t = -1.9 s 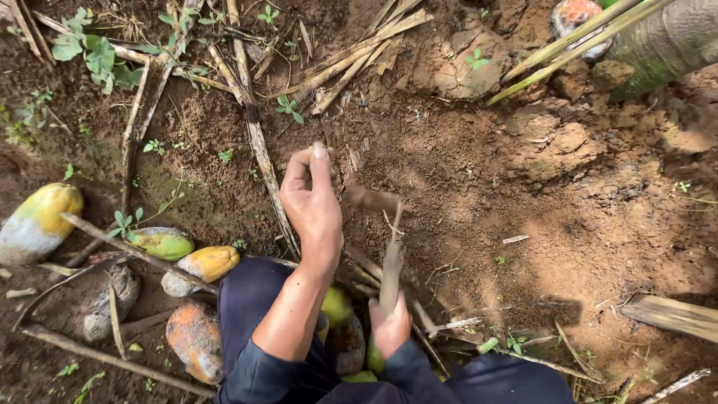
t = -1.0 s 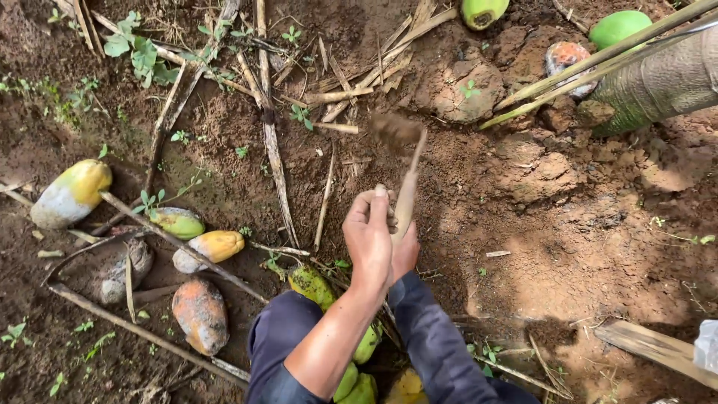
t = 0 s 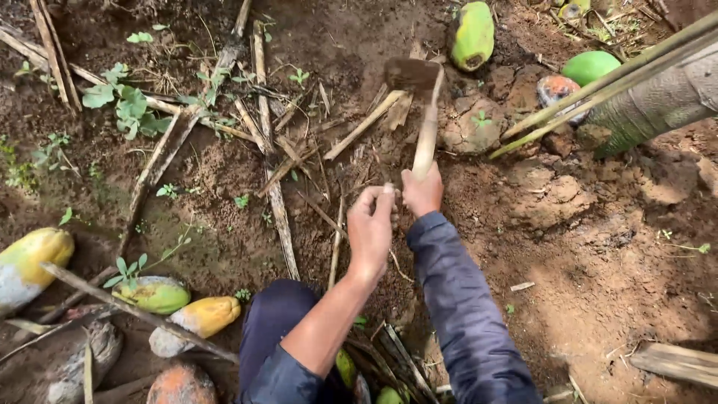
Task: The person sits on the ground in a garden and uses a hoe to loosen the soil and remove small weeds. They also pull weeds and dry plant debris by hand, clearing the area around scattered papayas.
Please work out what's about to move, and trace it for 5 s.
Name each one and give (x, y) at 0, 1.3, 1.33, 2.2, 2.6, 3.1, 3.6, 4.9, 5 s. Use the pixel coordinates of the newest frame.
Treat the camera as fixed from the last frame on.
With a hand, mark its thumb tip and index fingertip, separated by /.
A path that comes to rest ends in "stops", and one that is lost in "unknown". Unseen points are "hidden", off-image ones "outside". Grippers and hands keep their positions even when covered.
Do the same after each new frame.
small hoe with wooden handle: (431, 114) (410, 131) (411, 131) (386, 263) (359, 287) (362, 299) (325, 266) (351, 210) (354, 190)
long pale flattened dry stalk: (279, 213) (279, 213) (279, 213) (279, 213) (279, 213) (279, 213) (279, 213) (283, 174) (284, 174)
tan dry stalk piece: (361, 126) (375, 99) (377, 93) hidden hidden hidden hidden hidden hidden
left hand: (385, 190)/(398, 198) (328, 161)/(332, 167) (326, 161)/(332, 168) (289, 159)/(301, 159) (286, 163)/(296, 167) (277, 162)/(289, 160) (210, 173)/(223, 171) (284, 202)/(273, 189) (291, 204)/(279, 195)
right hand: (406, 174)/(420, 166) (373, 183)/(392, 178) (371, 184)/(391, 177) (355, 318)/(361, 321) (354, 354)/(365, 289) (352, 366)/(365, 299) (319, 310)/(325, 311) (320, 269)/(326, 267) (321, 248)/(329, 248)

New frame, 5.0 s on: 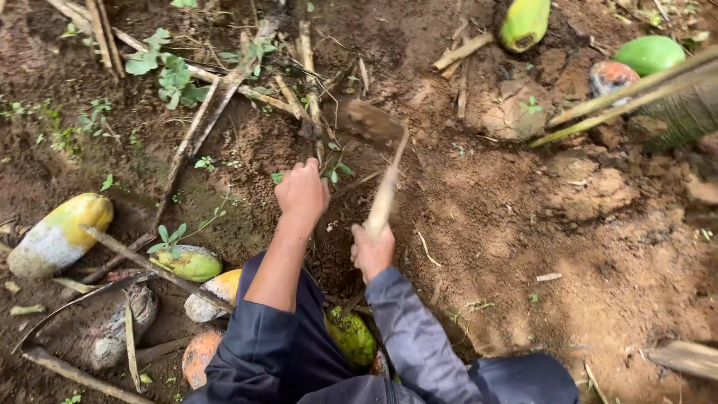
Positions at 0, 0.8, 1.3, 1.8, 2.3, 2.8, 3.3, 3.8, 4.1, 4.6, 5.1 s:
small hoe with wooden handle: (392, 172) (377, 200) (369, 195) (355, 200) (363, 223) (414, 217) (401, 185) (395, 151) (378, 145) (413, 147) (377, 185)
long pale flattened dry stalk: (320, 151) (299, 144) (284, 150) (286, 154) (302, 168) (334, 175) (335, 161) (333, 160) (339, 156) (350, 161) (330, 163)
left hand: (325, 182)/(313, 172) (295, 195)/(270, 162) (275, 181)/(270, 172) (283, 188)/(277, 180) (289, 210)/(286, 210) (327, 218)/(328, 220) (332, 188)/(325, 185) (340, 176)/(328, 170) (338, 176)/(329, 166) (334, 169)/(333, 154) (323, 162)/(318, 140)
right hand: (356, 228)/(362, 228) (352, 258)/(359, 257) (342, 253)/(347, 254) (342, 262)/(347, 258) (359, 284)/(363, 280) (376, 270)/(387, 269) (365, 238)/(371, 238) (362, 210)/(371, 208) (361, 211)/(366, 204) (374, 204)/(379, 199) (358, 247)/(362, 245)

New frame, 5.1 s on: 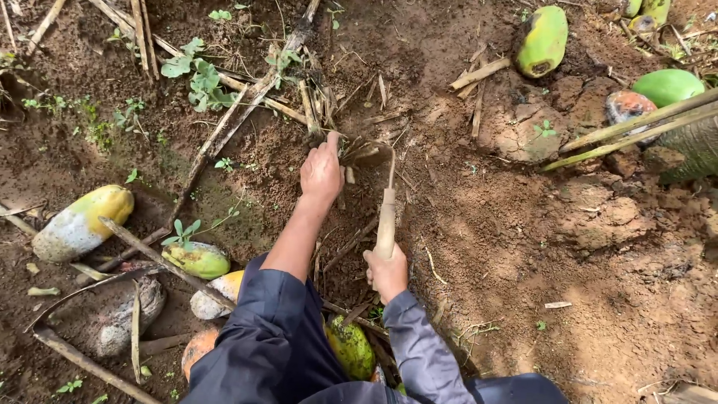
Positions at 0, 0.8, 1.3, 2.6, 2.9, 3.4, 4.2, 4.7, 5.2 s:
small hoe with wooden handle: (389, 194) (436, 235) (507, 268) (435, 353) (500, 396) (530, 348) (573, 309) (438, 300) (298, 251)
long pale flattened dry stalk: (346, 171) (303, 221) (338, 231) (326, 281) (313, 270) stops
left hand: (339, 169)/(336, 147) (350, 222)/(350, 204) (399, 238)/(398, 226) (390, 345)/(393, 331) (471, 384)/(454, 393) outside unknown
right hand: (367, 254)/(371, 253) (402, 289)/(407, 291) (449, 293)/(454, 297) outside outside outside outside outside (241, 304)/(281, 291)

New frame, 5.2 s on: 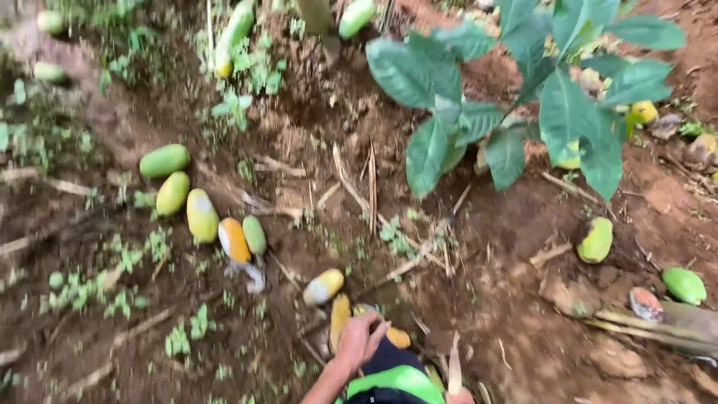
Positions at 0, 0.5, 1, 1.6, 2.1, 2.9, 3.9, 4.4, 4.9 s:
small hoe with wooden handle: (454, 353) (415, 292) (421, 312) (381, 308) (370, 318) (377, 330) (444, 285) (455, 282) (437, 276)
left hand: (389, 321)/(374, 332) (385, 292)/(376, 296) (386, 301)/(379, 297) (338, 261)/(325, 260) (334, 275)/(325, 274) (355, 305)/(353, 302) (408, 252)/(408, 255) (402, 245)/(415, 233) (401, 244)/(410, 237)
right hand: (436, 371)/(444, 366) (392, 327)/(404, 333) (389, 332)/(388, 341) (341, 315)/(345, 330) (329, 319)/(326, 333) (340, 335)/(342, 345) (411, 282)/(411, 287) (430, 280)/(425, 279) (411, 277)/(407, 278)

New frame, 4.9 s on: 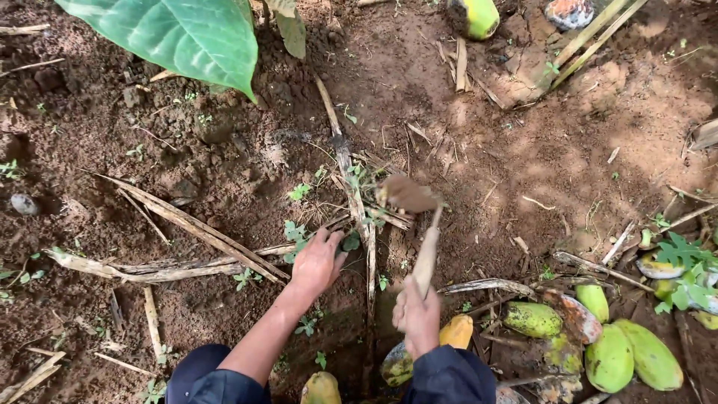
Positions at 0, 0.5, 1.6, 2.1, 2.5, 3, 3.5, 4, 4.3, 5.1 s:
small hoe with wooden handle: (433, 232) (416, 202) (386, 168) (359, 218) (423, 183) (404, 189) (369, 191) (347, 180) (349, 152) (408, 206)
grey and black dry stalk with tan tip: (344, 160) (344, 160) (324, 175) (299, 222) (323, 221) (325, 223) (315, 226) (307, 225) (311, 223) (332, 227)
weed with round lobed leaves: (331, 239) (333, 247) (336, 246) (339, 245) (337, 250) (337, 249) (330, 249) (322, 249) (324, 248) (341, 250)
left hand: (341, 259)/(339, 237) (330, 250)/(333, 244) (326, 230)/(330, 228) (329, 227)/(329, 222) (321, 236)/(315, 212) (319, 237)/(320, 222) (311, 236)/(309, 222) (303, 233)/(300, 224) (306, 233)/(304, 227) (331, 237)/(326, 204)
right hand: (411, 277)/(406, 285) (390, 248)/(394, 248) (369, 220)/(373, 217) (374, 284)/(374, 273) (396, 234)/(397, 235) (383, 242)/(387, 240) (361, 252)/(366, 254) (341, 244)/(347, 237) (333, 221)/(341, 217) (387, 271)/(393, 269)

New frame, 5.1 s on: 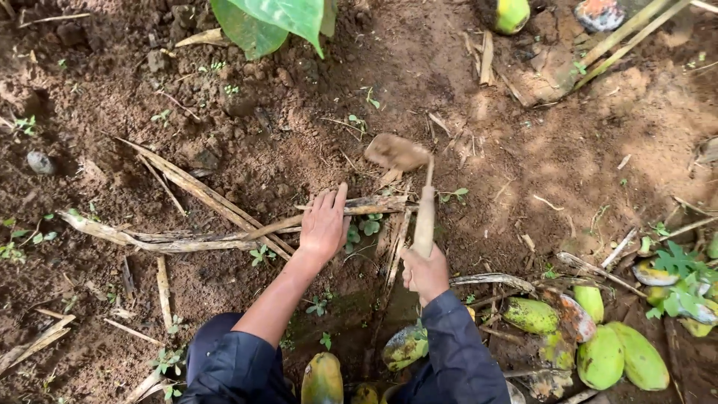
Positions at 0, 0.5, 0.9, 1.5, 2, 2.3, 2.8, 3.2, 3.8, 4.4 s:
small hoe with wooden handle: (427, 192) (436, 201) (447, 210) (470, 217) (467, 221) (456, 226) (449, 228) (422, 259) (425, 269) (423, 293)
grey and black dry stalk with tan tip: (348, 208) (355, 213) (353, 215) (357, 221) (360, 222) (360, 224) (361, 226) (365, 232) (367, 228) (371, 224)
weed with round lobed leaves: (357, 231) (357, 231) (354, 233) (349, 240) (350, 239) (335, 232) (309, 219) (312, 221) (308, 230) (313, 229)
left hand: (346, 217)/(344, 185) (346, 227)/(347, 217) (338, 228)/(344, 222) (337, 229)/(347, 227) (340, 231)/(348, 228) (340, 232)/(348, 232) (341, 236)/(350, 235) (335, 240)/(362, 231) (364, 240)/(362, 202) (357, 248)/(345, 264)
right hand: (401, 255)/(407, 254) (407, 261)/(411, 259) (415, 264)/(420, 263) (427, 263)/(432, 264) (420, 268)/(428, 268) (412, 272)/(419, 273) (407, 277)/(412, 279) (386, 312)/(394, 316) (385, 320)/(392, 323) (378, 336)/(386, 345)

